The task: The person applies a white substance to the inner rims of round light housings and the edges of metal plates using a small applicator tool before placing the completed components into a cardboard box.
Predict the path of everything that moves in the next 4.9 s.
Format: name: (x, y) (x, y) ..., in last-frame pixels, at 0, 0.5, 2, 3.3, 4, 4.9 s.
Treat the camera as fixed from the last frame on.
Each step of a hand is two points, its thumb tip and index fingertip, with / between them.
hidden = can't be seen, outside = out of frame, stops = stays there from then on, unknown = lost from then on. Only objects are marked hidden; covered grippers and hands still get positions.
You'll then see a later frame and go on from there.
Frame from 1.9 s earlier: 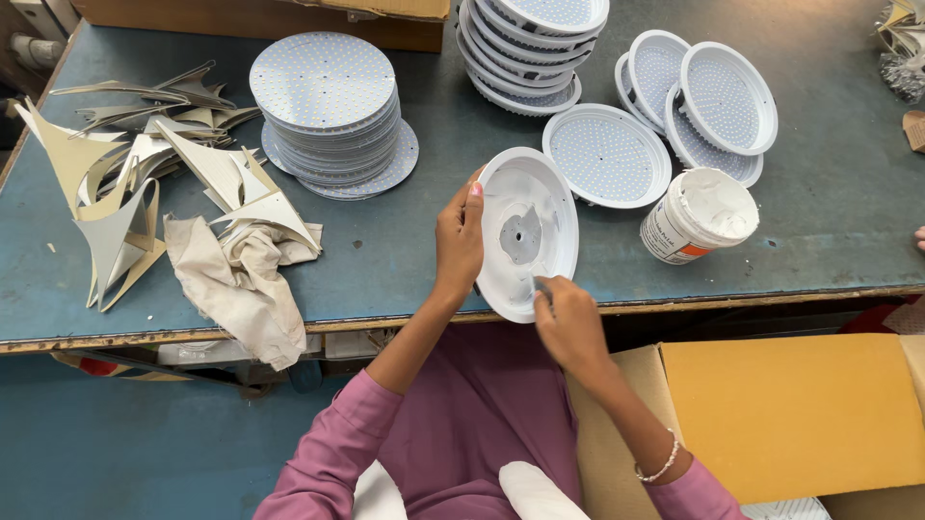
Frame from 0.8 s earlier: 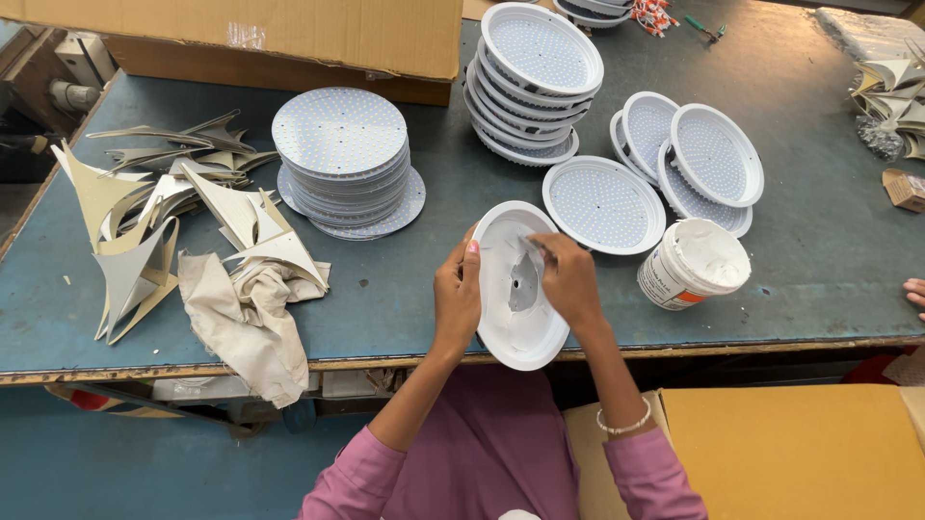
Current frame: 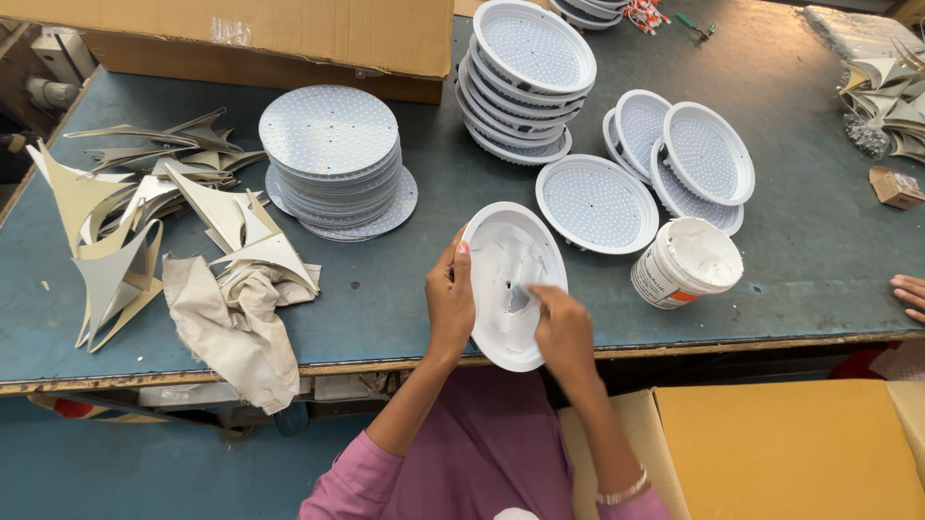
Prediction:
round white light housing: (513, 286) (532, 268) (524, 274) (526, 295) (520, 299) (532, 294)
flat metal scraper: (526, 290) (537, 247) (557, 262) (520, 290) (551, 275) (515, 299)
left hand: (462, 245)/(470, 226) (461, 249)/(468, 227) (456, 250)/(467, 231) (453, 258)/(464, 237) (451, 260)/(461, 239) (441, 255)/(449, 239)
right hand: (544, 303)/(530, 285) (547, 257)/(541, 239) (556, 267)/(545, 249) (519, 299)/(515, 283) (556, 284)/(548, 267) (524, 316)/(515, 301)

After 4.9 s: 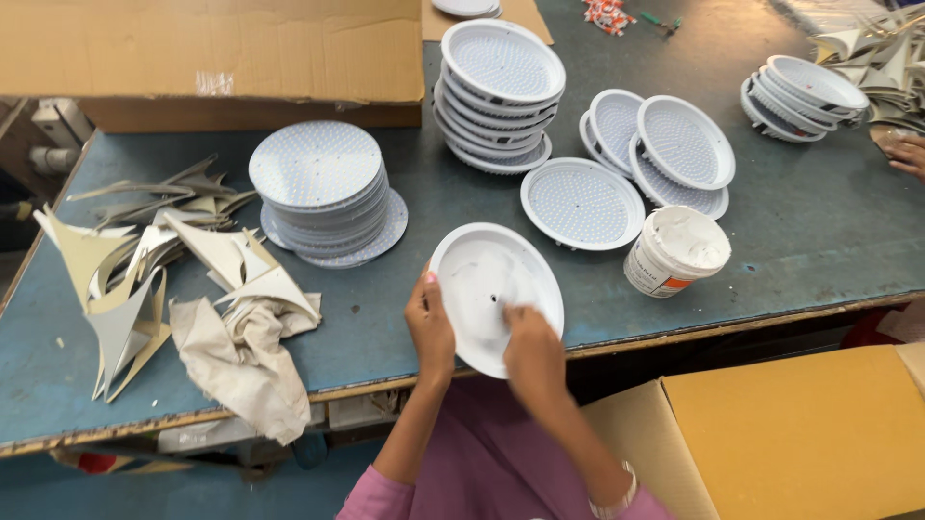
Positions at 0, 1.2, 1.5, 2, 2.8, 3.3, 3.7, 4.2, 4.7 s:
round white light housing: (496, 299) (448, 296) stops
flat metal scraper: (507, 311) (578, 281) (588, 265) (619, 298) (590, 309) (653, 222) (657, 232) (648, 225) (658, 227)
round metal LED plate: (315, 163) (324, 129) (437, 221) (522, 348) (498, 368) (445, 359) (475, 353) (509, 334) (500, 329)
left hand: (430, 275)/(437, 259) (299, 141)/(281, 155) (369, 197)/(361, 238) (443, 323)/(484, 312) (415, 359)/(463, 341) (365, 364)/(410, 338) (380, 359)/(451, 321) (422, 340)/(478, 314) (409, 336)/(471, 299)
right hand: (517, 326)/(508, 312) (579, 288)/(578, 283) (588, 273)/(586, 261) (627, 310)/(621, 289) (599, 312)/(583, 301) (658, 227)/(655, 216) (656, 237)/(650, 235) (644, 240)/(640, 220) (653, 235)/(663, 215)

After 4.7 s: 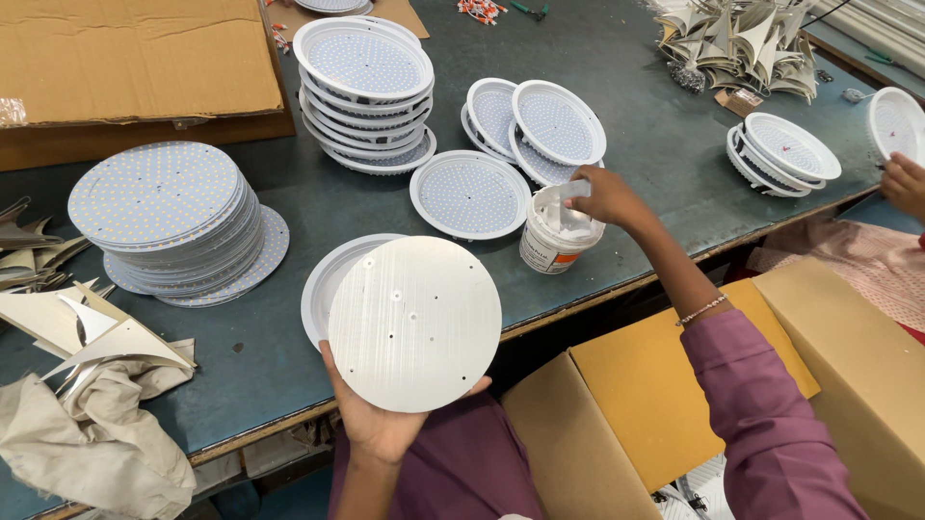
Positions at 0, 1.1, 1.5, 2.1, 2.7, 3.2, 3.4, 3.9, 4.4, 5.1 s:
flat metal scraper: (571, 196) (391, 281) (391, 323) (418, 310) (425, 311) (496, 307) (494, 293) (452, 321) (499, 286) (498, 276)
round metal LED plate: (415, 324) (426, 290) (411, 299) (425, 317) (431, 322) (418, 318) (430, 316) (412, 317) (425, 317) (464, 325)
left hand: (321, 346)/(385, 296) (366, 325)/(410, 292) (358, 328)/(398, 298) (381, 329)/(425, 303) (393, 331)/(435, 308) (360, 328)/(415, 297) (368, 322)/(416, 290) (343, 335)/(377, 292) (360, 344)/(397, 303) (448, 370)/(463, 321)
right hand: (567, 205)/(574, 184) (413, 327)/(397, 279) (432, 355)/(402, 316) (436, 317)/(413, 298) (441, 318)/(421, 301) (488, 311)/(481, 296) (492, 297)/(484, 282) (473, 341)/(453, 314) (490, 291)/(488, 289) (485, 278)/(488, 285)

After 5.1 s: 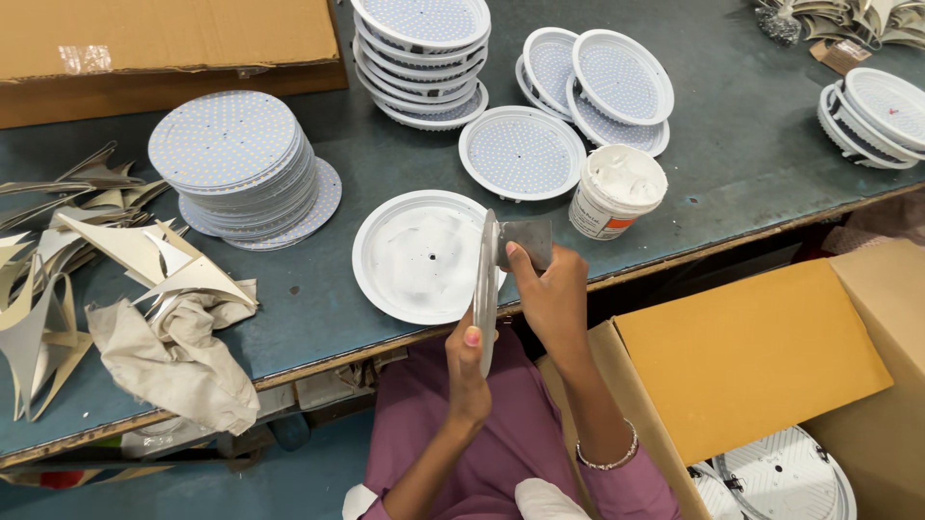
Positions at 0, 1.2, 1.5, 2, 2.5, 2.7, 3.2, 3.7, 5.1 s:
round white light housing: (431, 257) (431, 257) (431, 257) (431, 257) (431, 257) (431, 257) (431, 257) (446, 233) (507, 126)
flat metal scraper: (525, 244) (499, 320) (494, 320) (633, 277) (720, 308) (704, 301) (763, 263) (730, 188) (698, 164)
round metal LED plate: (487, 292) (465, 266) (462, 260) (426, 214) (443, 248) (439, 246) (441, 253) (432, 247) (507, 127)
left hand: (468, 335)/(488, 290) (474, 334)/(461, 254) (475, 340)/(458, 264) (445, 280)/(417, 221) (469, 300)/(456, 247) (470, 298)/(457, 251) (441, 316)/(390, 259) (415, 307)/(395, 296) (501, 180)/(480, 141)
right hand: (510, 245)/(514, 253) (492, 327)/(492, 320) (493, 336)/(490, 327) (640, 290)/(620, 275) (728, 318)/(715, 311) (713, 312)/(698, 302) (764, 276)/(763, 259) (734, 189)/(737, 184) (702, 167)/(696, 161)

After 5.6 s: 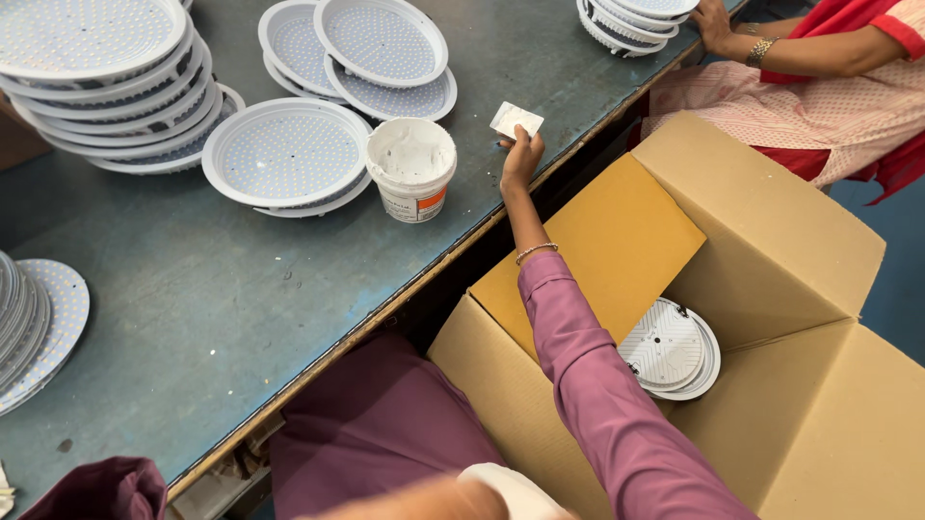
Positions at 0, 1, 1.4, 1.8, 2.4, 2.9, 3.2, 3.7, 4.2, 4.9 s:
flat metal scraper: (516, 121) (514, 116) (515, 117) (515, 116) (518, 120) (520, 120) (519, 121) (521, 122) (539, 297) (330, 361)
left hand: (452, 408)/(498, 378) (403, 413)/(439, 366) (393, 407)/(423, 361) (393, 417)/(416, 369) (190, 422)/(199, 378) (129, 429)/(129, 411) (137, 424)/(136, 406) (136, 423)/(136, 406) (330, 391)/(341, 375) (349, 380)/(350, 377)
right hand: (521, 125)/(513, 119) (519, 120)/(511, 113) (520, 121)/(512, 115) (520, 120)/(512, 114) (523, 123)/(516, 118) (524, 123)/(518, 117) (523, 123)/(518, 117) (525, 125)/(527, 118) (553, 314)/(538, 293) (685, 294)/(688, 298)

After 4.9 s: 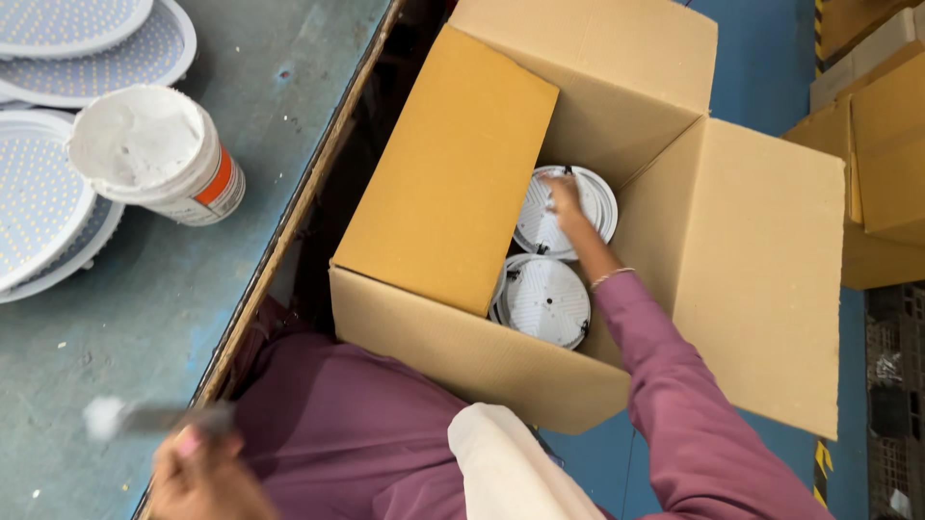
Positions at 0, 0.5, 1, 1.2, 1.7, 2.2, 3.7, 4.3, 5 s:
flat metal scraper: (159, 419) hidden hidden hidden outside outside outside outside (81, 67)
round white light housing: (561, 208) (521, 180) (640, 183) (634, 182) (103, 460) (20, 446) (19, 440) (22, 433) (34, 430)
right hand: (541, 173)/(546, 175) (506, 180)/(513, 184) (685, 190)/(698, 179) (709, 201)/(729, 192) (206, 352)/(208, 326) (79, 371)/(75, 343) (227, 473)/(143, 479) (35, 485)/(19, 432) (89, 78)/(70, 49)

